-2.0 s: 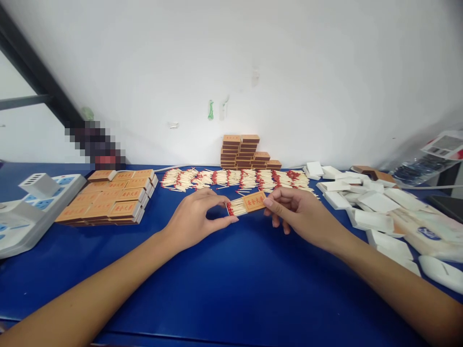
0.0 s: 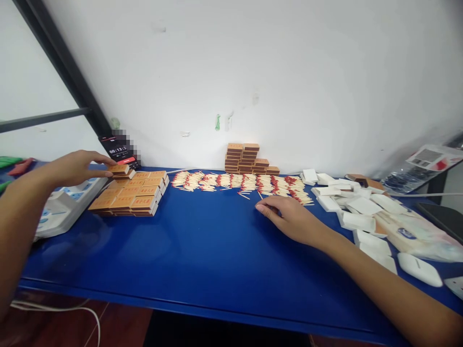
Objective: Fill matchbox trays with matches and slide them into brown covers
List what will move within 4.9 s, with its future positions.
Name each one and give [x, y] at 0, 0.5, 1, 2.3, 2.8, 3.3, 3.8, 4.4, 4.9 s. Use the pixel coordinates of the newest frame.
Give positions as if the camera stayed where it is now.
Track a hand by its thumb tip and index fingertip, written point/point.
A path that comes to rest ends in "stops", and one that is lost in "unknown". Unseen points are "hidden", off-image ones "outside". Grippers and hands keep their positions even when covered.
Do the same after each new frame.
right hand: [257, 206]/[257, 214] [257, 207]/[256, 214] [304, 179]/[305, 183] [292, 191]/[290, 190] [319, 295]/[309, 290] outside outside outside outside

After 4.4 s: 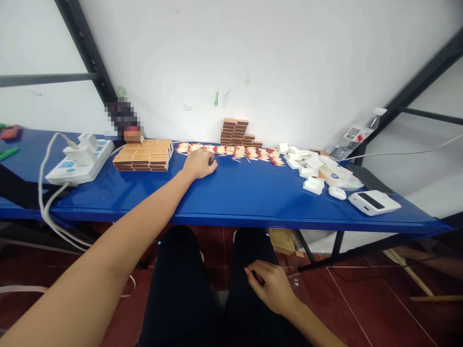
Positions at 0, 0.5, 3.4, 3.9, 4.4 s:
left hand: [214, 162]/[211, 166] [214, 162]/[211, 165] [223, 165]/[226, 163] [225, 163]/[227, 164] [220, 163]/[220, 163]

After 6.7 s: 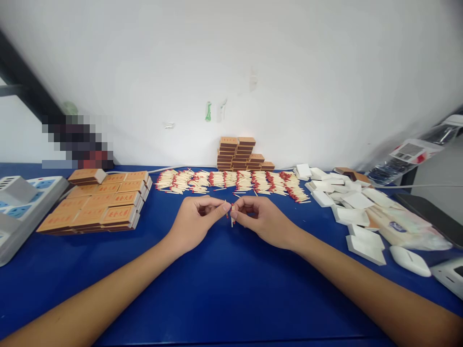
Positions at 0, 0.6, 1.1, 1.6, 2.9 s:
left hand: [232, 206]/[231, 212] [222, 198]/[218, 199] [246, 190]/[241, 192] [252, 206]/[249, 208] [248, 201]/[245, 205]
right hand: [227, 214]/[234, 221] [260, 194]/[260, 195] [265, 191]/[262, 192] [249, 195]/[255, 201] [244, 189]/[245, 195]

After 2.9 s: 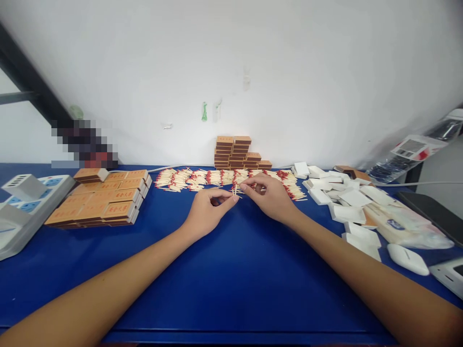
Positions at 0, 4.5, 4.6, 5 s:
right hand: [238, 186]/[239, 191] [274, 190]/[270, 192] [272, 191]/[270, 194] [260, 193]/[262, 197]

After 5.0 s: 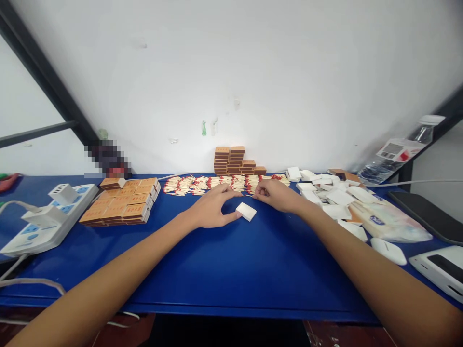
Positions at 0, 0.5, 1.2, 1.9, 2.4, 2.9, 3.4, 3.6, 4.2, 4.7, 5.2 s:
white matchbox tray: [246, 211] [237, 215] [231, 212] [232, 211] [231, 213] stops
red-tipped match: hidden [251, 195] [248, 197] [233, 203] [229, 214] stops
left hand: [241, 216]/[245, 198] [232, 220]/[231, 211] [225, 217]/[224, 209] stops
right hand: [255, 196]/[257, 199] [256, 193]/[258, 197] [253, 197]/[256, 200] [239, 201]/[242, 205] [237, 211]/[237, 214] [251, 191]/[253, 195] [257, 194]/[260, 198] [258, 191]/[258, 194] [258, 193]/[261, 198] [256, 194]/[259, 200] [253, 199]/[261, 205]

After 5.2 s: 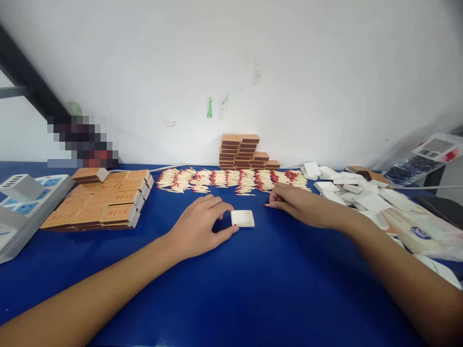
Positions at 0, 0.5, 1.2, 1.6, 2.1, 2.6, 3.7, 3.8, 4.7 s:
small bunch of matches: [268, 204] [240, 222] [244, 223] [244, 223] [244, 223] [244, 223] hidden hidden hidden
pair of red-tipped matches: hidden hidden [246, 194] [252, 200] [254, 201] [251, 202] [243, 222] stops
right hand: [268, 201]/[276, 208] [246, 217]/[246, 223] [251, 195]/[252, 197] [261, 197]/[262, 202] [263, 196]/[265, 202] [258, 200]/[261, 204] [250, 200]/[246, 202] [251, 196]/[244, 194] [251, 198]/[249, 201]

